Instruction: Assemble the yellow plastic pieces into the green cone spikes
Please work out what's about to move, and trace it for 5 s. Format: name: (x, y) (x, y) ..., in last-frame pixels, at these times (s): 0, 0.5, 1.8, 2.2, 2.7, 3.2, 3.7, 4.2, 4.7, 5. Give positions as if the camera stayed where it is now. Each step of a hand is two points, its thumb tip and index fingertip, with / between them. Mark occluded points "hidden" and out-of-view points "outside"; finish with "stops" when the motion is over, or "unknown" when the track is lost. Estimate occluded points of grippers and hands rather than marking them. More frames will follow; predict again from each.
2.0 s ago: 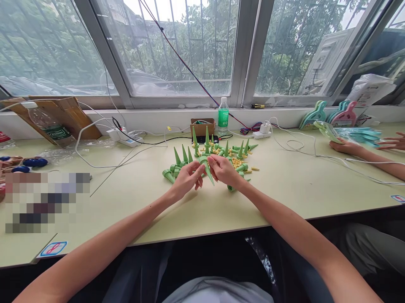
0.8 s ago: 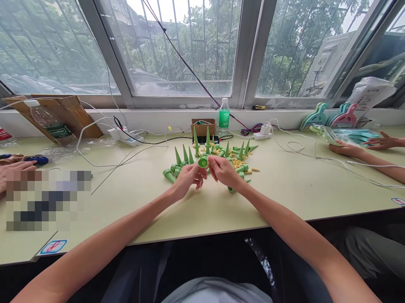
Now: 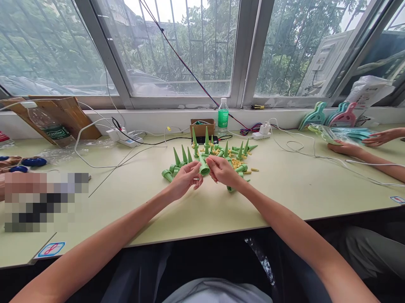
left hand: (202, 164)/(203, 170) (206, 171)/(202, 172) (206, 169)/(199, 175) (206, 169)/(200, 174) (205, 168)/(200, 173) (205, 168)/(201, 172) (205, 169)/(202, 172) (205, 168)/(203, 171) (205, 168)/(202, 172) (208, 172)/(203, 176)
right hand: (206, 159)/(212, 170) (206, 162)/(214, 174) (205, 163)/(215, 175) (206, 164)/(214, 174) (205, 163)/(214, 173) (206, 164)/(213, 173) (205, 165)/(212, 174) (206, 165)/(211, 174) (206, 165)/(211, 175) (207, 170)/(212, 177)

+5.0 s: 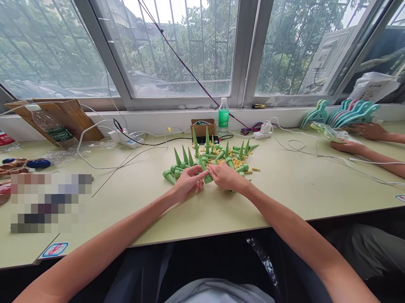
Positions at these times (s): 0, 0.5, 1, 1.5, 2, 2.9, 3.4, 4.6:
left hand: (209, 172)/(204, 176) (209, 173)/(203, 177) (209, 172)/(203, 175) (207, 170)/(203, 170) (207, 169)/(204, 169) (206, 168)/(203, 168) (207, 170)/(206, 167) (204, 164)/(205, 172)

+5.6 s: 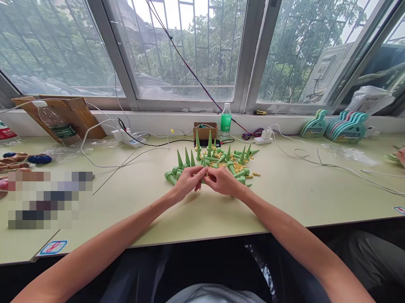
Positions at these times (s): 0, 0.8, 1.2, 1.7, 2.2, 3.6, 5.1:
right hand: (204, 178)/(212, 182) (200, 178)/(214, 181) (200, 179)/(212, 182) (200, 180)/(207, 183) (200, 179)/(215, 182) (221, 153)/(226, 164) (218, 175)/(217, 177)

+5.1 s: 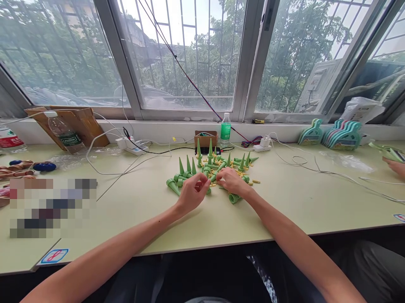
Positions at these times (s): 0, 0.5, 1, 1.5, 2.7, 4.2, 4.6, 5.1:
small yellow plastic piece: (216, 178) (214, 176) (213, 172) (209, 174) (208, 176) stops
right hand: (219, 182)/(218, 184) (217, 178)/(218, 181) (215, 172)/(216, 175) (211, 175)/(211, 178) (209, 178)/(208, 182) (212, 175)/(211, 179) stops

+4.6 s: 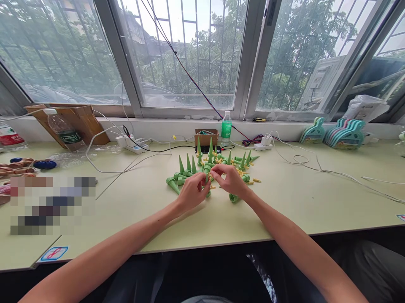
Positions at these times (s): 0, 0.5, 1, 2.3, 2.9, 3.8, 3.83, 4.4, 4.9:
right hand: (212, 173)/(211, 177) (212, 174)/(211, 178) (211, 175)/(212, 180) (213, 179)/(216, 184) (213, 179)/(215, 184) (211, 174)/(214, 180) stops

